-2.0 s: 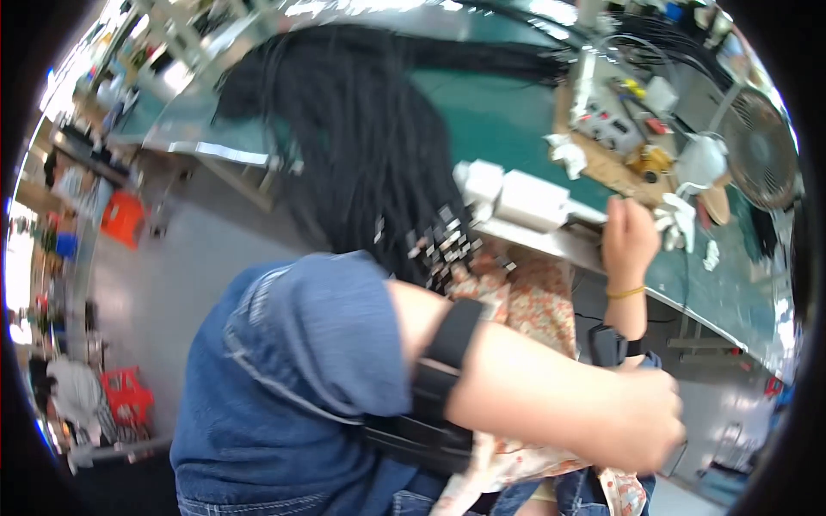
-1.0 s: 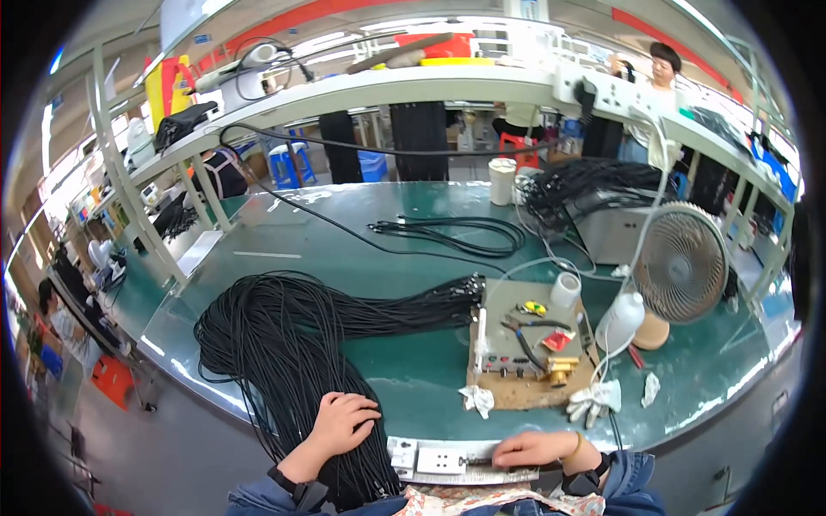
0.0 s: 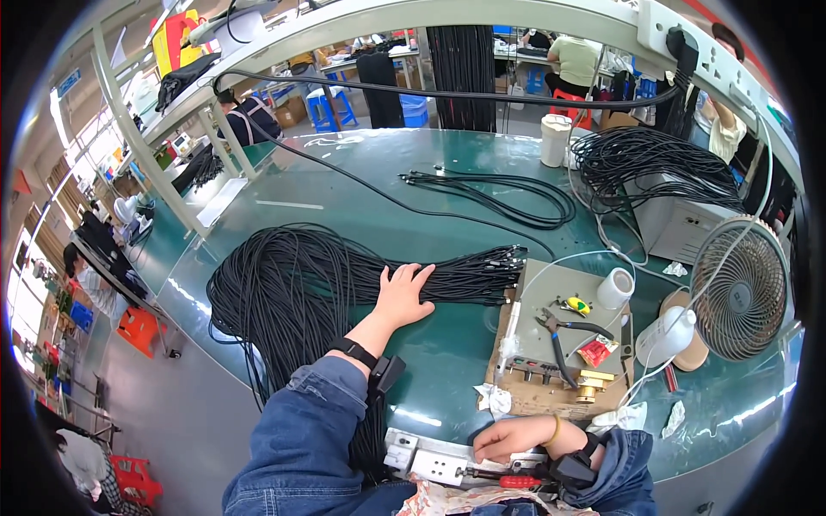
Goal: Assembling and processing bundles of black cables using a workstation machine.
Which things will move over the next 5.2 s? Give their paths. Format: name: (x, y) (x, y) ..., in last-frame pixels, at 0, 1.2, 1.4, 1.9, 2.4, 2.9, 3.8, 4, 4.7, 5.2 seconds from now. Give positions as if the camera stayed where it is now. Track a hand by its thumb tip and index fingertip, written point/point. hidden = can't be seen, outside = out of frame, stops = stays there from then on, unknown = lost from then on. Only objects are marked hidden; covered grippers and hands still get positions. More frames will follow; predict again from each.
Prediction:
left hand: (425, 306)/(430, 265) outside outside outside outside outside (435, 4)/outside (435, 8)/outside (419, 14)/outside (426, 304)/(429, 281)

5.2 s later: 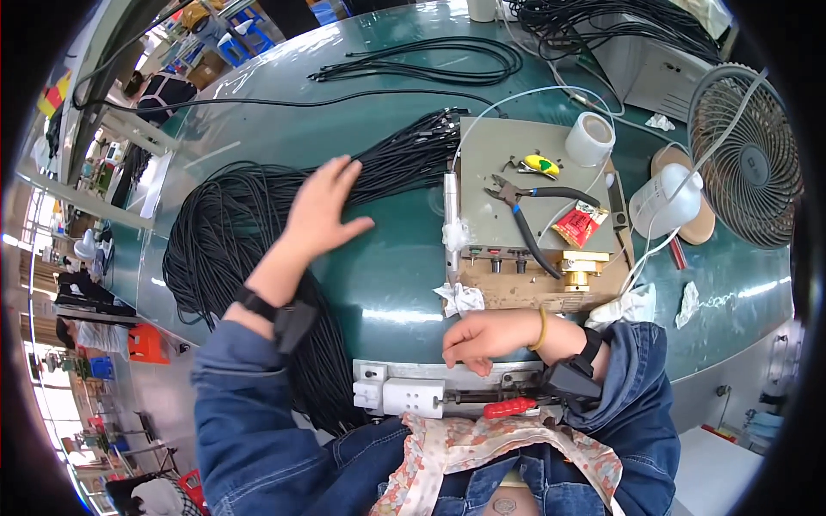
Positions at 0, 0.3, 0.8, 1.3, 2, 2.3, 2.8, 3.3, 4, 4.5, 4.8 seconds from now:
small bunch of black USB cables: hidden (377, 160) (334, 130) (427, 318) (421, 333) (432, 347) (445, 331) (449, 327) (441, 349) (445, 341) (447, 330)
left hand: (362, 202)/(357, 175) (373, 189)/(373, 167) (330, 141)/(320, 134) (414, 298)/(425, 278) (424, 326)/(437, 307) (416, 339)/(428, 320) (422, 324)/(433, 302) (425, 319)/(434, 297) (422, 342)/(432, 319) (425, 331)/(436, 311) (429, 315)/(431, 297)
right hand: (449, 358)/(452, 371) (454, 359)/(455, 372) (455, 358)/(456, 372) (474, 333)/(467, 311) (441, 368)/(431, 334) (475, 347)/(466, 328) (477, 308)/(473, 293) (480, 307)/(480, 292) (472, 330)/(470, 322) (477, 326)/(476, 321) (476, 300)/(479, 289)

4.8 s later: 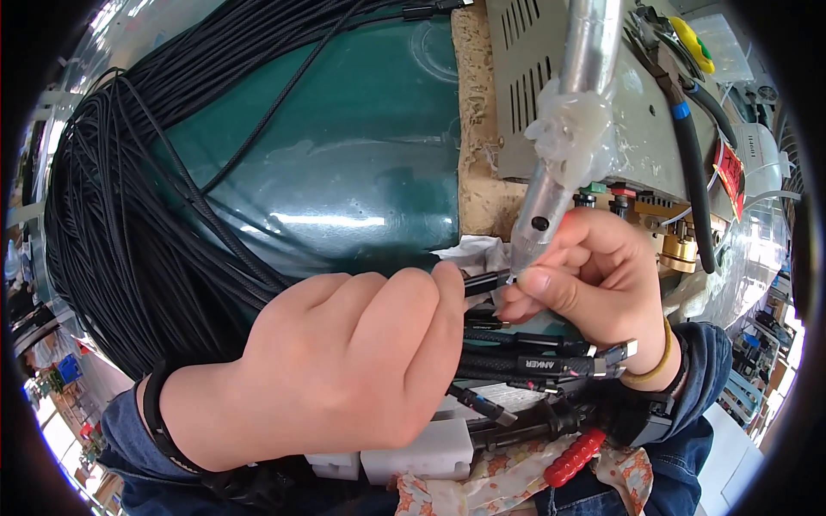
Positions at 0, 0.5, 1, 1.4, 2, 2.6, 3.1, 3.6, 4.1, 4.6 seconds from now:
small bunch of black USB cables: (470, 348) (472, 358) (470, 399) (460, 397) (458, 354) (460, 353) (465, 395) (467, 395) (464, 369) (466, 356)
left hand: (418, 307)/(427, 276) (426, 316)/(433, 283) (429, 360)/(453, 325) (441, 367)/(470, 322) (384, 326)/(415, 287) (406, 315)/(419, 276) (429, 356)/(450, 317) (437, 362)/(455, 322) (422, 334)/(444, 298) (425, 317)/(431, 283)
right hand: (527, 277)/(530, 253) (532, 293)/(537, 265) (538, 346)/(537, 328) (556, 410)/(562, 398) (517, 290)/(516, 265) (531, 298)/(537, 274) (540, 344)/(537, 329) (526, 345)/(523, 330) (521, 324)/(522, 297) (531, 289)/(532, 259)

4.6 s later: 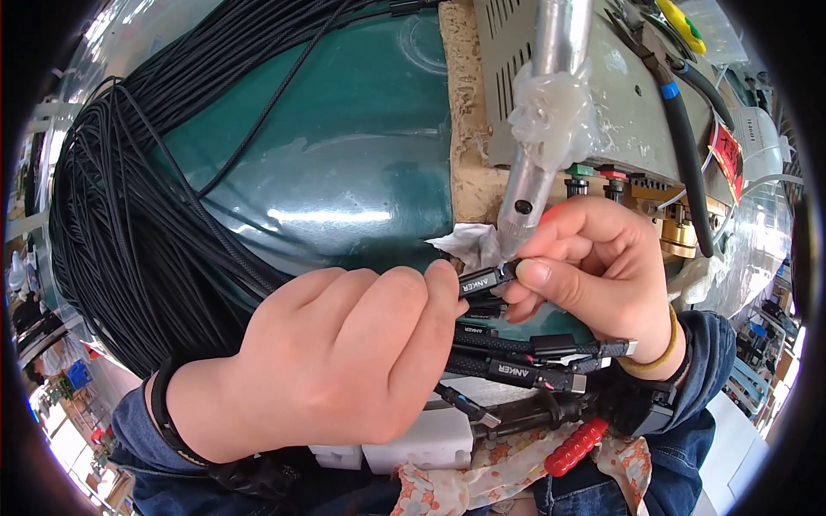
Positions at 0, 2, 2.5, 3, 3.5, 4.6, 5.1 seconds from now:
small bunch of black USB cables: (460, 342) (447, 340) (436, 351) (452, 398) (445, 414) (456, 328) (463, 339)
left hand: (420, 304)/(423, 270) (407, 306)/(439, 257) (413, 311)/(428, 276) (436, 355)/(449, 320) (441, 377)/(465, 337) (387, 314)/(436, 268) (393, 329)/(444, 281)
right hand: (524, 274)/(525, 245) (526, 255)/(522, 240) (530, 278)/(535, 254) (530, 339)/(535, 334) (532, 363)/(530, 354) (524, 256)/(525, 233) (532, 278)/(533, 256)

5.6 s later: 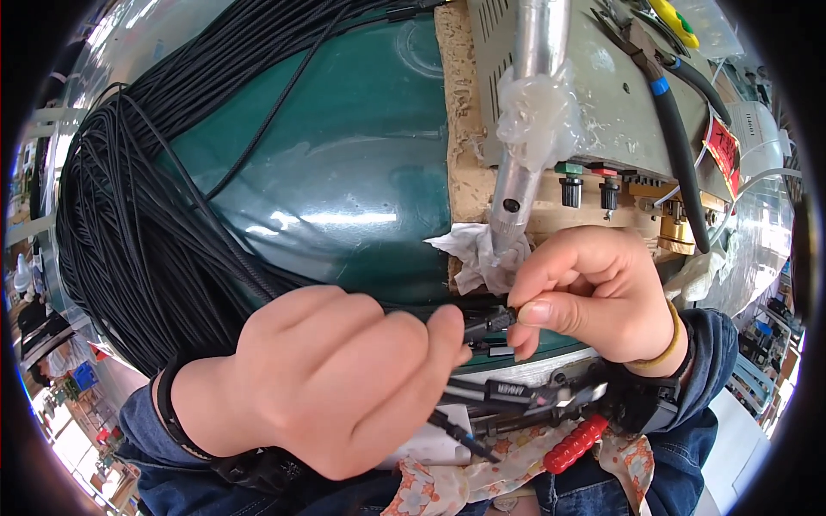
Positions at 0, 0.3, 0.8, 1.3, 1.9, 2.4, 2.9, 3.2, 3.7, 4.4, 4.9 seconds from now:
small bunch of black USB cables: (458, 368) (451, 390) (448, 373) (440, 328) (441, 326) (444, 353) (444, 327) (440, 317) (442, 318) (437, 335) (437, 344)
left hand: (424, 339)/(437, 307) (433, 367)/(452, 334) (448, 373)/(469, 325) (417, 315)/(436, 274) (418, 306)/(435, 264) (431, 356)/(446, 307) (430, 328)/(442, 293) (418, 297)/(433, 260) (426, 299)/(439, 266) (442, 329)/(450, 317) (425, 345)/(461, 331)
right hand: (527, 318)/(516, 299) (523, 343)/(515, 326) (532, 380)/(535, 360) (514, 281)/(510, 260) (522, 271)/(518, 250) (536, 355)/(535, 326) (509, 302)/(505, 271) (517, 267)/(509, 236) (523, 285)/(527, 265) (517, 330)/(525, 319) (523, 326)/(527, 327)

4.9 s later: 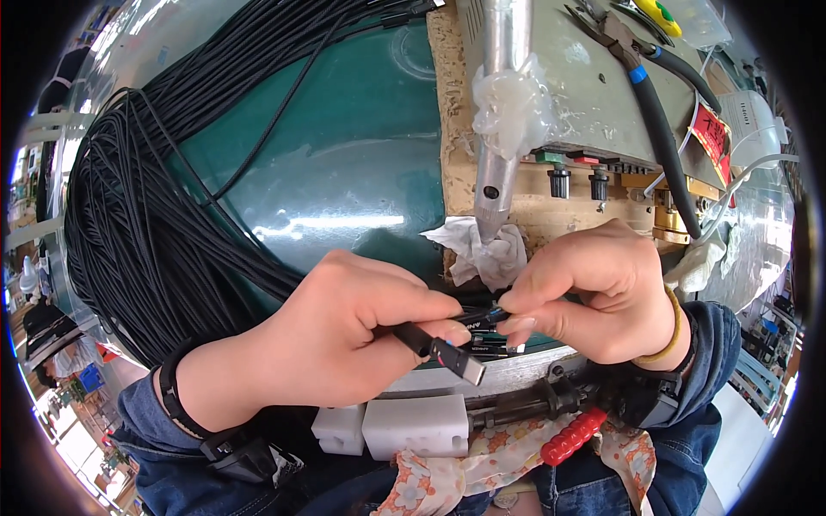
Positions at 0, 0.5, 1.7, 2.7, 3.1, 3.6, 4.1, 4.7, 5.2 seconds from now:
small bunch of black USB cables: (432, 330) (443, 330) (440, 301) (409, 310) (348, 388) (326, 441) (327, 462) (340, 456) (316, 486)
red-handled toggle clamp lever: (573, 436) (573, 436) (573, 436) (562, 448) (631, 419) (687, 392) (693, 388) (672, 399) (663, 406)
left hand: (422, 333)/(456, 318) (447, 340)/(467, 320) (424, 284)/(432, 265) (377, 327)/(411, 282) (336, 387)/(352, 371) (315, 431)/(340, 411) (318, 443)/(343, 438) (316, 439)/(354, 434) (313, 454)/(347, 443)
right hand: (516, 314)/(519, 314) (516, 325)/(519, 307) (511, 263)/(515, 245) (526, 454)/(560, 422) (619, 406)/(617, 408) (725, 371)/(696, 389) (731, 373)/(694, 379) (670, 386)/(657, 391) (656, 410)/(643, 391)

